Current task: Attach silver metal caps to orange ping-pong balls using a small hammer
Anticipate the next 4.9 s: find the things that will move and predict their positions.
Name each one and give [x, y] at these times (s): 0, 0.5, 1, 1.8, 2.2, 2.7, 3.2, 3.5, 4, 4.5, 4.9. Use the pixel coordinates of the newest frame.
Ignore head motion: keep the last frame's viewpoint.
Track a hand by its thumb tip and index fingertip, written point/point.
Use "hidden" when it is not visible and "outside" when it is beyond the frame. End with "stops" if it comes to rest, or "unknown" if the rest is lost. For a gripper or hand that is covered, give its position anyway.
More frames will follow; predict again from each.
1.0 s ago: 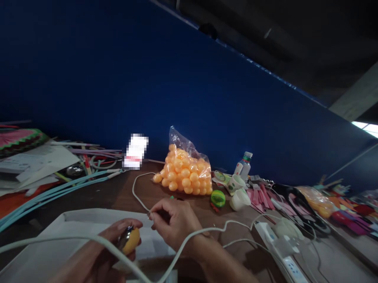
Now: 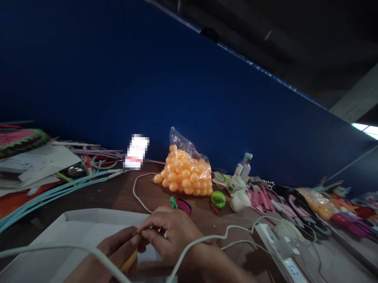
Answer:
orange ball with silver metal cap: hidden [122, 248] hidden hidden [132, 219] stops
right hand: [146, 235]/[135, 240] [142, 237]/[135, 240] [135, 255]/[143, 236] [144, 228]/[146, 225] [139, 221]/[145, 217] [138, 221]/[142, 216] [139, 218]/[143, 216] [140, 217]/[144, 217] [138, 224]/[143, 220] [136, 231]/[141, 224] [134, 232]/[143, 221]

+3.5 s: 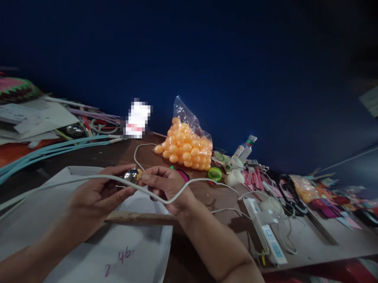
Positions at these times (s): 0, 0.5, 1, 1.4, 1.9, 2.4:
right hand: [141, 176]/[144, 178] [138, 181]/[143, 180] [136, 187]/[141, 182] stops

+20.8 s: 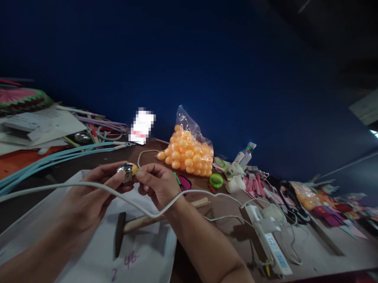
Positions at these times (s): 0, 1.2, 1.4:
left hand: [135, 172]/[126, 164] [128, 177]/[125, 167] [128, 179]/[126, 168]
right hand: [136, 173]/[140, 175] [130, 178]/[144, 174] [131, 179]/[144, 173]

